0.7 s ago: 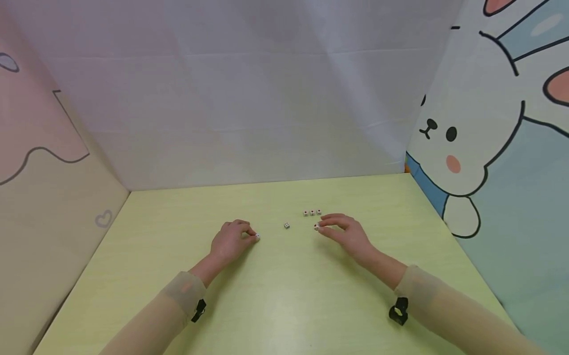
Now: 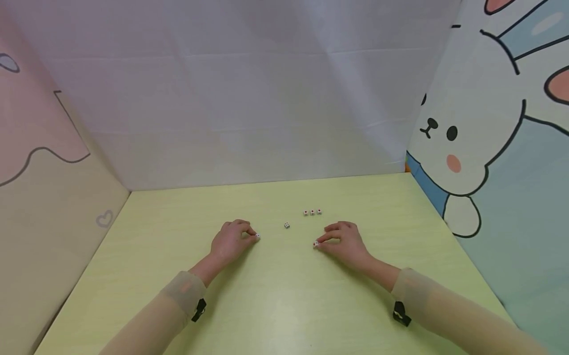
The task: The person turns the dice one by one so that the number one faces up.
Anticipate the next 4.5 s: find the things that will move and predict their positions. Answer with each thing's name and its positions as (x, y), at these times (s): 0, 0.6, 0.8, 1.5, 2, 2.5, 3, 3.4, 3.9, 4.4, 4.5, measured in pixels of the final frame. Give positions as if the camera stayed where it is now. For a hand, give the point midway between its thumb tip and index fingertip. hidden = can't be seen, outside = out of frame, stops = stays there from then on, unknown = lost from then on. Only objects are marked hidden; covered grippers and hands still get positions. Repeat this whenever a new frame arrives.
small white die: (316, 245) (318, 245) (319, 245) (321, 247) (321, 247) (322, 247) (321, 247) (321, 247) (328, 231) (333, 217) (333, 214)
right hand: (317, 245) (319, 247) (320, 247) (322, 249) (326, 244) (323, 247) (322, 247) (322, 248) (329, 234) (335, 218) (335, 215)

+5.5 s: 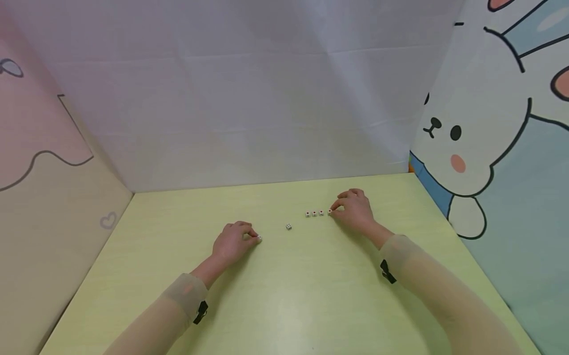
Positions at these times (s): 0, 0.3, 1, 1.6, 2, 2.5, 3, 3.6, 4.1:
right hand: (330, 212) (330, 211) (329, 212) (334, 208) (339, 205) (336, 207) (328, 218) (317, 226) (308, 228)

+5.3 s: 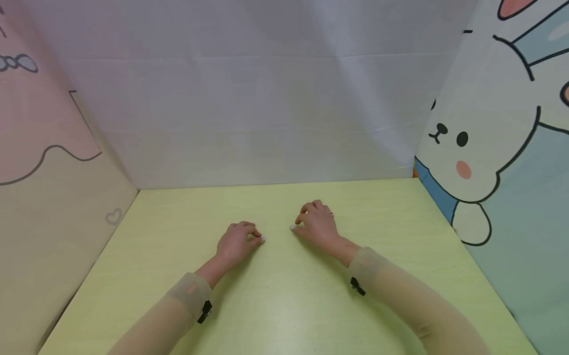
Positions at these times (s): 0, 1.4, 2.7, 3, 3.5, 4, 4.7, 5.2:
small white die: (293, 228) (292, 227) (328, 238) (328, 241) (327, 247) stops
right hand: (294, 228) (292, 226) (329, 239) (328, 244) (328, 248) (338, 245) (330, 247) (329, 247)

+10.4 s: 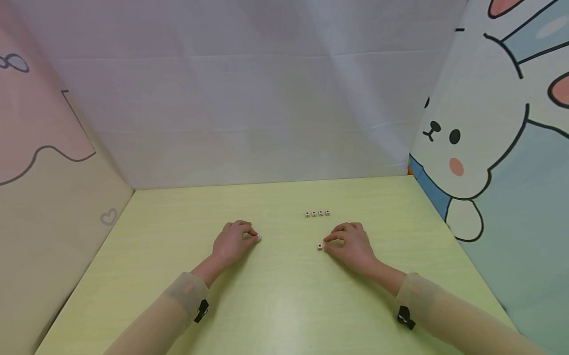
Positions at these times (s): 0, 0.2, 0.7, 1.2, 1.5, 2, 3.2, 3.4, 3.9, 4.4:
small white die: (320, 248) (320, 248) (320, 246) (319, 246) (319, 246) (320, 246) (334, 230) (336, 226) (341, 217) (340, 210)
right hand: (323, 246) (325, 245) (323, 247) (320, 247) (319, 248) (319, 248) (334, 231) (336, 227) (341, 218) (341, 211)

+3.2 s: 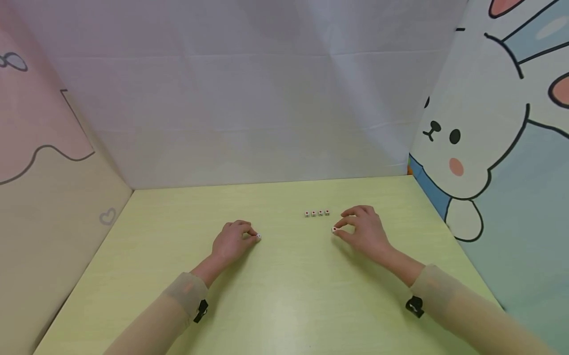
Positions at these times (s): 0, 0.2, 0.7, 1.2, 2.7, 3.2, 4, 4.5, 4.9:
small white die: (334, 230) (336, 226) (341, 217) (340, 210) (335, 212) stops
small white die: (259, 237) (259, 237) (259, 237) (259, 237) (259, 237) (259, 237) (260, 235) (268, 230) (285, 233)
left hand: (256, 239) (256, 239) (256, 239) (256, 238) (257, 238) (256, 238) (256, 238) (265, 233) (281, 235)
right hand: (334, 231) (336, 227) (341, 218) (341, 211) (334, 212) stops

